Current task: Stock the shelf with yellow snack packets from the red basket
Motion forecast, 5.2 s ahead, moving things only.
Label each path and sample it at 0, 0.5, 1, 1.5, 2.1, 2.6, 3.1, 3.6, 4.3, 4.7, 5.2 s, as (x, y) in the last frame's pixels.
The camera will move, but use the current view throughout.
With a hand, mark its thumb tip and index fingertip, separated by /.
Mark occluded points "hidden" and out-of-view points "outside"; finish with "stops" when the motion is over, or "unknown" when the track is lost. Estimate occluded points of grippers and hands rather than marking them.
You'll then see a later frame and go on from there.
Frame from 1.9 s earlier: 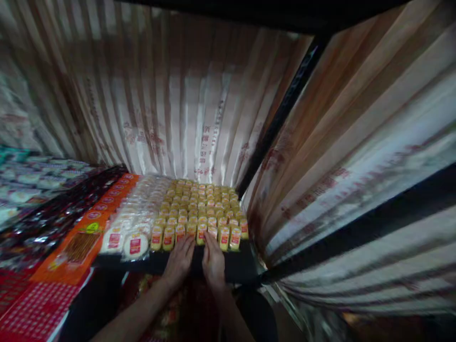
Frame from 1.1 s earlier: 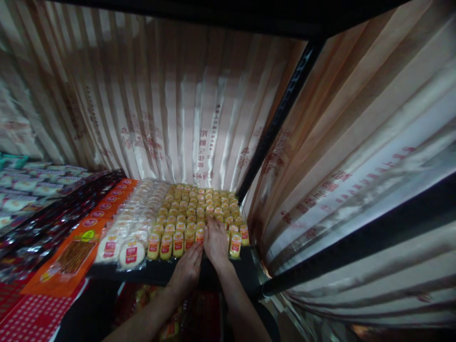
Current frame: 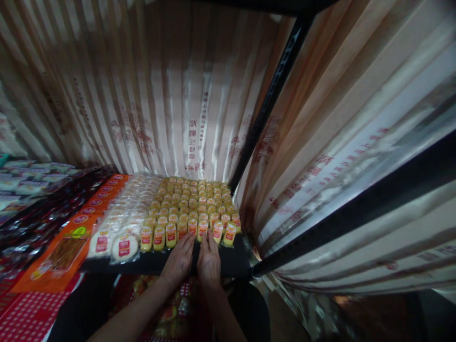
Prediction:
left hand: (189, 252)/(197, 241) (190, 253)/(198, 242) (192, 254)/(202, 244) (205, 255)/(208, 236) (209, 254)/(211, 236) (211, 253)/(216, 238) (200, 251)/(205, 235) (202, 252)/(208, 239) (202, 252)/(209, 238) (204, 254)/(211, 242) (213, 256)/(219, 240)
right hand: (206, 248)/(202, 232) (202, 236)/(202, 224) (207, 234)/(205, 222) (206, 232)/(205, 219) (205, 229)/(205, 217) (203, 230)/(204, 216) (220, 244)/(220, 231) (210, 237)/(214, 224) (213, 230)/(216, 218) stops

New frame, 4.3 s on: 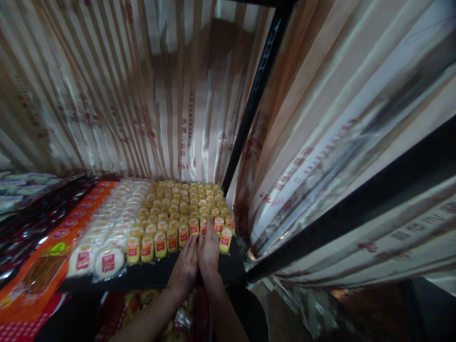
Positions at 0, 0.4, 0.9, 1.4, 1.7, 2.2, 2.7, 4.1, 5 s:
yellow snack packet: (225, 240) (225, 240) (225, 240) (225, 237) (222, 237) (218, 229) (215, 225) hidden hidden
left hand: (194, 260)/(201, 243) (196, 262)/(204, 248) (206, 263)/(211, 245) (203, 262)/(208, 245) (204, 262)/(207, 245) (204, 262)/(207, 245) (204, 262)/(208, 245) (216, 249)/(221, 234) (217, 250)/(220, 233)
right hand: (204, 235)/(208, 221) (206, 232)/(210, 218) (206, 232)/(209, 218) (219, 240)/(226, 229) (219, 241)/(228, 230) (213, 234)/(223, 224) (213, 229)/(220, 218) (228, 236)/(232, 221) (224, 221)/(226, 213)

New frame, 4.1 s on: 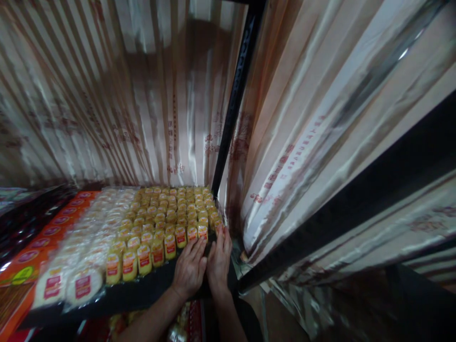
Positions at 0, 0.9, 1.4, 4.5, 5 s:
right hand: (216, 243)/(220, 226) (212, 227)/(215, 218) (212, 222)/(214, 215) (220, 194)/(205, 193) (219, 195)/(207, 192)

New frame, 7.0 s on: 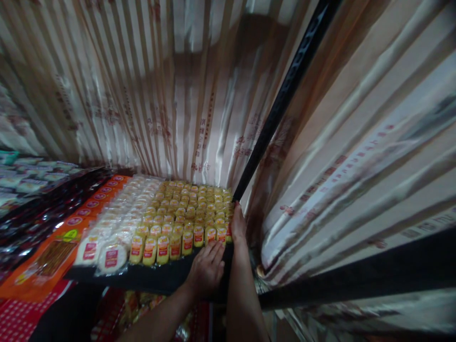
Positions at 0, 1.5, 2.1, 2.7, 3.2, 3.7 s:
yellow snack packet: hidden hidden hidden (163, 320) (188, 284) (198, 249)
left hand: (222, 263)/(225, 247) (144, 311)/(141, 315) (149, 309)/(147, 317) (146, 333)/(151, 336) (170, 314)/(178, 301) (187, 279)/(191, 255)
right hand: (240, 206)/(236, 201) (149, 328)/(149, 327) unknown

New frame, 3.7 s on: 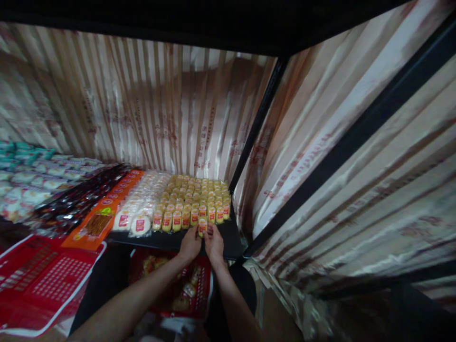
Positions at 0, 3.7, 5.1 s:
right hand: (206, 231)/(206, 225) (182, 280)/(177, 272) (215, 250)/(218, 239)

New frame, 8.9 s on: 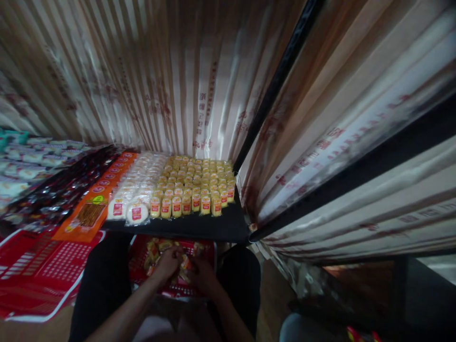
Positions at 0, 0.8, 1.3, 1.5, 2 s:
yellow snack packet: (185, 265) (216, 233) (210, 223) (224, 214) (236, 200)
right hand: (188, 272)/(184, 260) (214, 241)/(213, 233) (207, 225)/(210, 217) (222, 219)/(229, 210) (235, 204)/(241, 198)

